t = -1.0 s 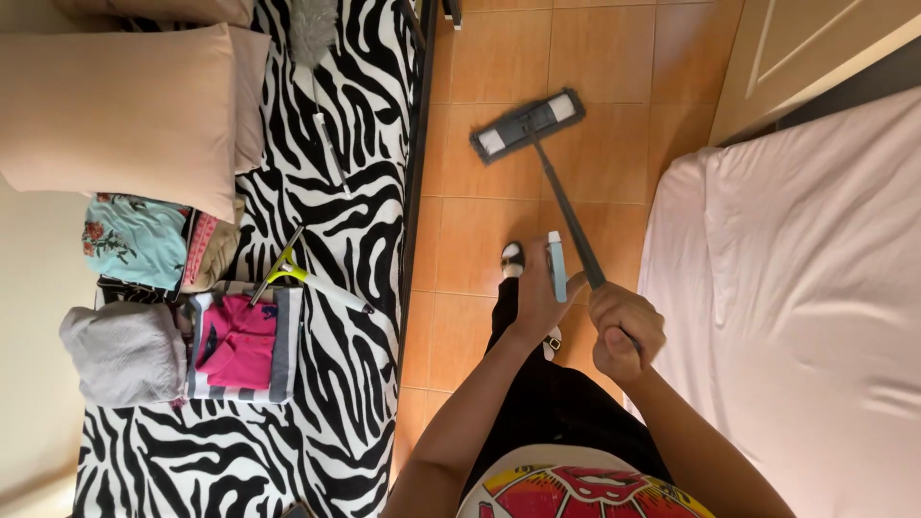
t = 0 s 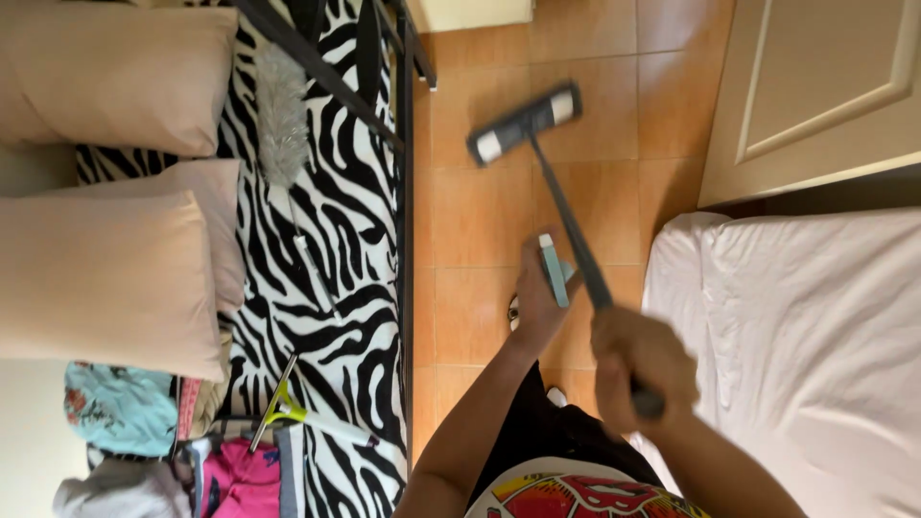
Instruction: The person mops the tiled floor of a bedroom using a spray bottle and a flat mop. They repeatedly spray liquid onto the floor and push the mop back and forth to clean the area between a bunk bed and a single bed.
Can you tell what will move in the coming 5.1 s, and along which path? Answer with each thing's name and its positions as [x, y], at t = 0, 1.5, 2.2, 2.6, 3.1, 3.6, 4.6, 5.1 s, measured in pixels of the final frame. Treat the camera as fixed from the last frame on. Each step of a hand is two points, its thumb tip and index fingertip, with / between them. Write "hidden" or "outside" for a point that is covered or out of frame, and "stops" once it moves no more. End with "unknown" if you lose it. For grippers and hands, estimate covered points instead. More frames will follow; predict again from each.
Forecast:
gray flat mop: [555, 187] [518, 93] [582, 122] [589, 104] [614, 143] [629, 178] [639, 111] [639, 64]
light blue spray bottle: [553, 270] [530, 203] [584, 231] [574, 203] [580, 256] [607, 278] [608, 236] [614, 186]
left hand: [593, 270]/[552, 234] [559, 194]/[543, 170] [606, 238]/[606, 201] [595, 209]/[593, 184] [599, 266]/[601, 241] [630, 284]/[635, 251] [636, 245]/[632, 216] [638, 196]/[634, 171]
right hand: [611, 337]/[606, 342] [540, 211]/[541, 233] [607, 254]/[597, 272] [578, 234]/[577, 252] [576, 287]/[580, 303] [624, 309]/[622, 327] [613, 264]/[617, 285] [615, 207]/[621, 226]

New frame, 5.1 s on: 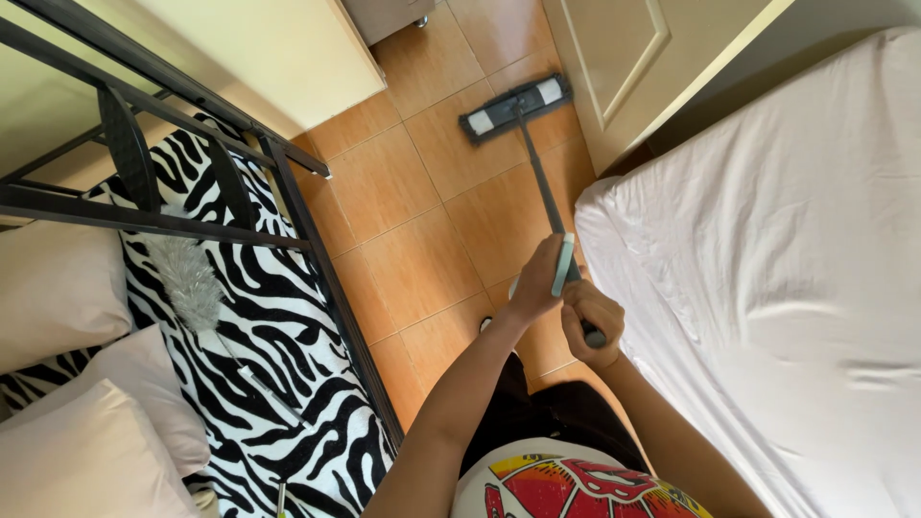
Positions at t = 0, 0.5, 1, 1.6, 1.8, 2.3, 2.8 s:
gray flat mop: [537, 165] [529, 161] [594, 219] [634, 253] [640, 299] [592, 250] [550, 245]
light blue spray bottle: [560, 268] [571, 274] [615, 285] [651, 315] [678, 343] [630, 292] [603, 288]
left hand: [586, 270]/[572, 249] [598, 265]/[588, 241] [653, 289]/[623, 248] [672, 300]/[648, 290] [689, 316]/[671, 314] [649, 275]/[619, 266] [621, 281]/[599, 273]
right hand: [570, 308]/[583, 326] [607, 311]/[615, 329] [657, 326]/[688, 345] [729, 418]/[765, 428] [778, 464]/[809, 465] [716, 389]/[742, 395] [679, 376]/[700, 380]

